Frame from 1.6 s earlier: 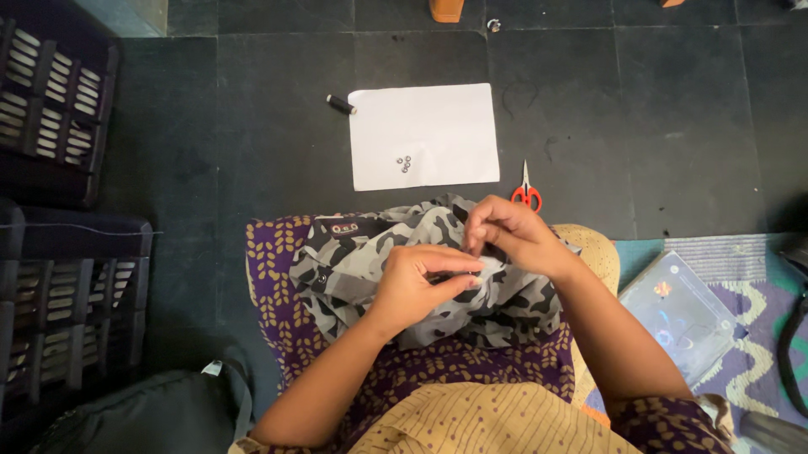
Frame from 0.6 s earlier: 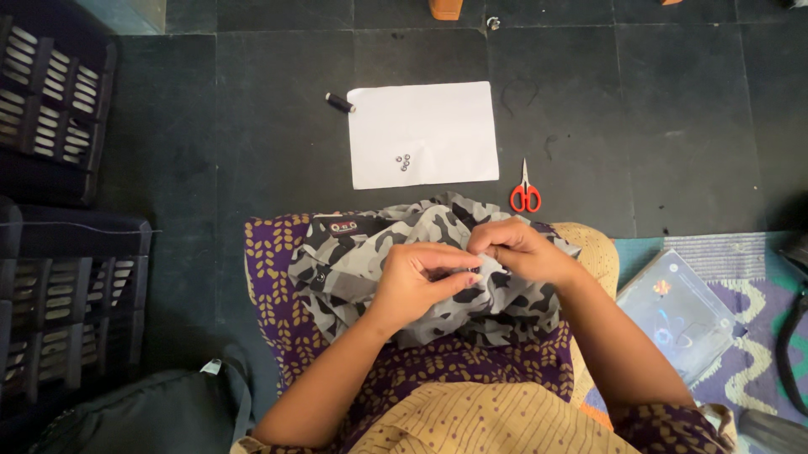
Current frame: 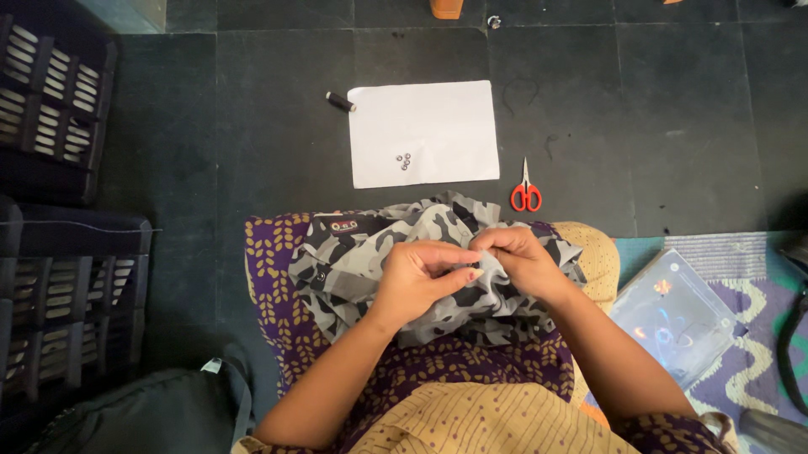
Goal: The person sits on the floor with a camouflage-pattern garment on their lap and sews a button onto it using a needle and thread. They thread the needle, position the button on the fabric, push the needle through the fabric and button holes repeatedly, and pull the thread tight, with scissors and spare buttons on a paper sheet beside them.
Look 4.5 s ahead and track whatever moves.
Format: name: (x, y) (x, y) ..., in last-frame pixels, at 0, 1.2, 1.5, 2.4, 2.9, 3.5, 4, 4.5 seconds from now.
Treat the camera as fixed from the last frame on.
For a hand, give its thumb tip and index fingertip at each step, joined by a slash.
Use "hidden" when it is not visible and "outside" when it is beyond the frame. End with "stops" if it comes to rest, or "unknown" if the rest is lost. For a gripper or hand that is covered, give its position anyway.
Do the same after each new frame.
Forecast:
small black button: (476, 265) (472, 264) (469, 261) (447, 233) (439, 228) (450, 236) hidden hidden
left hand: (468, 274)/(475, 256) (468, 274)/(475, 256) (467, 270)/(471, 252) (446, 241)/(445, 223) (439, 236)/(439, 218) (441, 244)/(446, 226) (440, 246)/(452, 229) (442, 252)/(455, 233)
right hand: (481, 254)/(473, 259) (479, 258)/(480, 254) (477, 247)/(491, 232) unknown

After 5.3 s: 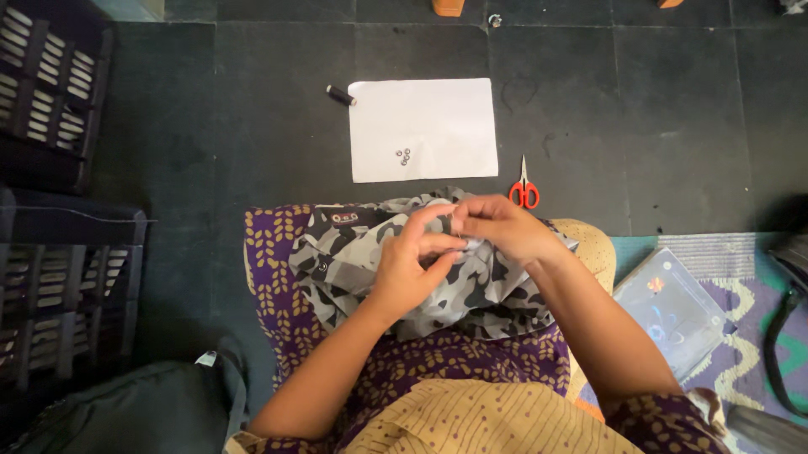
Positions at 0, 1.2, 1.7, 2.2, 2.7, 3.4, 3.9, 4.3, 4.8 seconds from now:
left hand: (456, 252)/(448, 205) (463, 272)/(471, 259) (461, 271)/(469, 255) (461, 270)/(468, 253) (459, 267)/(466, 252) (459, 261)/(464, 244) stops
right hand: (458, 222)/(455, 228) (510, 115)/(503, 113) (472, 236)/(458, 239) (473, 246)/(465, 250) (480, 246)/(468, 248) (474, 248)/(467, 251) (470, 247)/(466, 251) (471, 249)/(466, 251) (468, 243)/(465, 245)

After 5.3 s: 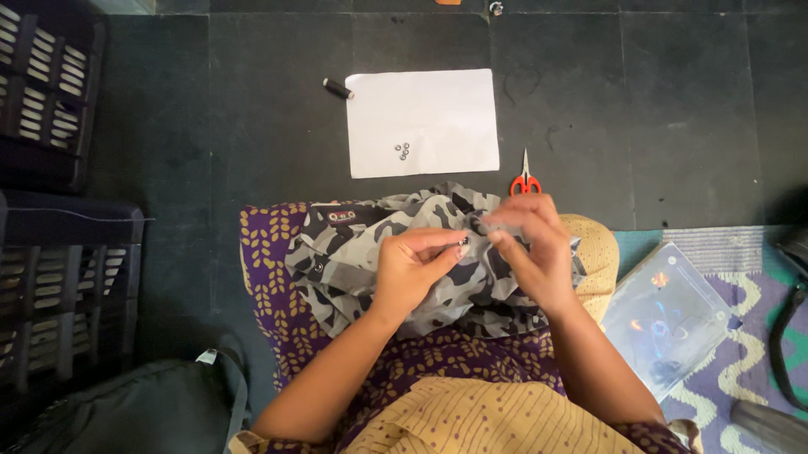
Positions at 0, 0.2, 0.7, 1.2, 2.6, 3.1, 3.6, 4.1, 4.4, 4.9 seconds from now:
small black button: (463, 241) (463, 240) (464, 239) (464, 237) (438, 222) (448, 227) (449, 227) (451, 229) (452, 229) hidden
left hand: (459, 252)/(463, 232) (459, 249)/(463, 232) (458, 248)/(465, 230) (460, 246)/(463, 229) (434, 231)/(436, 215) (441, 237)/(447, 215) (442, 237)/(449, 215) (442, 237)/(449, 214) (443, 237)/(448, 214) (442, 249)/(466, 230)
right hand: (486, 234)/(487, 222) (470, 242)/(475, 232) (481, 237)/(487, 233) (472, 244)/(475, 226) (766, 244)/(782, 240) (463, 249)/(455, 246) stops

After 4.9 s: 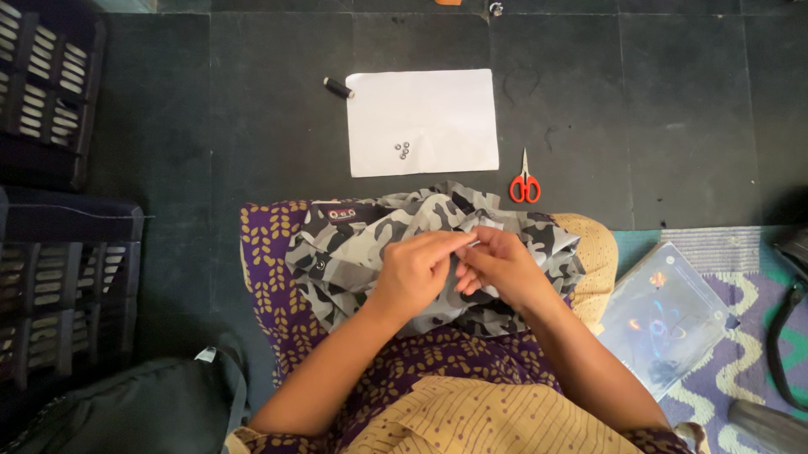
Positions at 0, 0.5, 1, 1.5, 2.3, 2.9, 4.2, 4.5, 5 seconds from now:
left hand: (444, 248)/(468, 229) (446, 243)/(456, 217) (455, 247)/(455, 212) (456, 253)/(446, 212) (464, 270)/(469, 234) (463, 267)/(476, 246) stops
right hand: (463, 249)/(460, 251) (467, 246)/(471, 242) (466, 228)/(461, 232) (499, 124)/(495, 122) (562, 97)/(563, 90) (464, 218)/(458, 218) (482, 244)/(476, 248) (485, 251)/(476, 254) (482, 246)/(473, 247)

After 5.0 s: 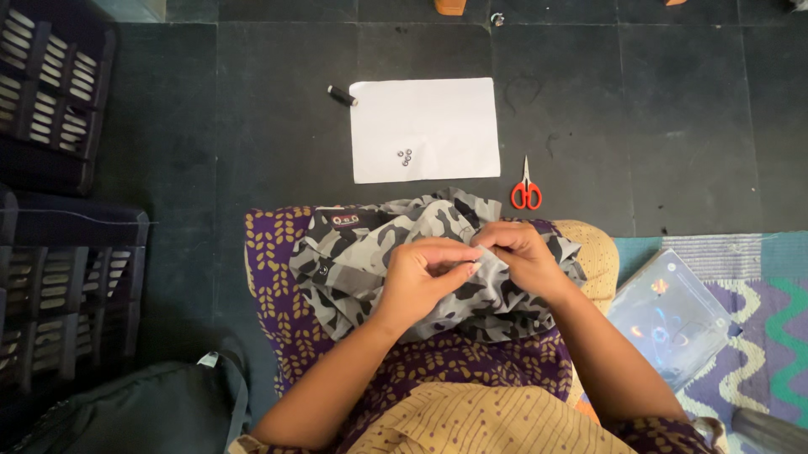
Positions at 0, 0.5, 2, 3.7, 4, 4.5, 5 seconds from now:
sewing needle with black thread: hidden hidden hidden hidden (481, 259) (458, 253) (457, 249)
small black button: (473, 261) (472, 259) (454, 241) (435, 225) (449, 232) (452, 235) (455, 237)
left hand: (470, 270)/(476, 254) (466, 270)/(472, 252) (456, 253)/(457, 230) (433, 233)/(437, 216) (444, 244)/(450, 223) stops
right hand: (484, 252)/(475, 253) (475, 252)/(469, 251) (775, 244)/(772, 248) outside (496, 272)/(490, 269) (466, 266)/(463, 267) (466, 265)/(462, 266)

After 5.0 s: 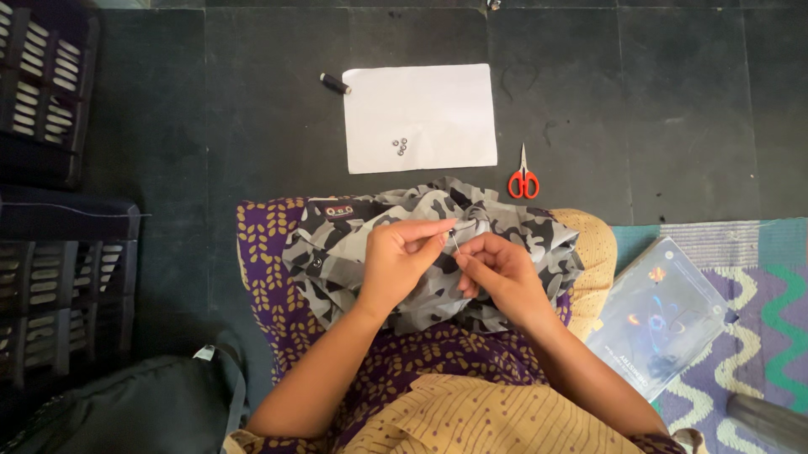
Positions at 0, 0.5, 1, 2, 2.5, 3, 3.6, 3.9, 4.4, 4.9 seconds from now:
left hand: (444, 237)/(451, 220) (443, 240)/(453, 222) (444, 241)/(457, 225) (445, 242)/(451, 221) (443, 245)/(450, 216) (447, 256)/(470, 231) (456, 263)/(458, 220) (456, 259)/(450, 216) (461, 271)/(456, 223) (450, 280)/(483, 272)
right hand: (463, 259)/(459, 260) (466, 260)/(461, 262) (470, 259)/(465, 261) (472, 262)/(465, 261) (467, 262)/(462, 263) (465, 257)/(459, 257) (463, 249)/(462, 252) (462, 224)/(460, 227) (486, 143)/(483, 142) (476, 232)/(464, 233)

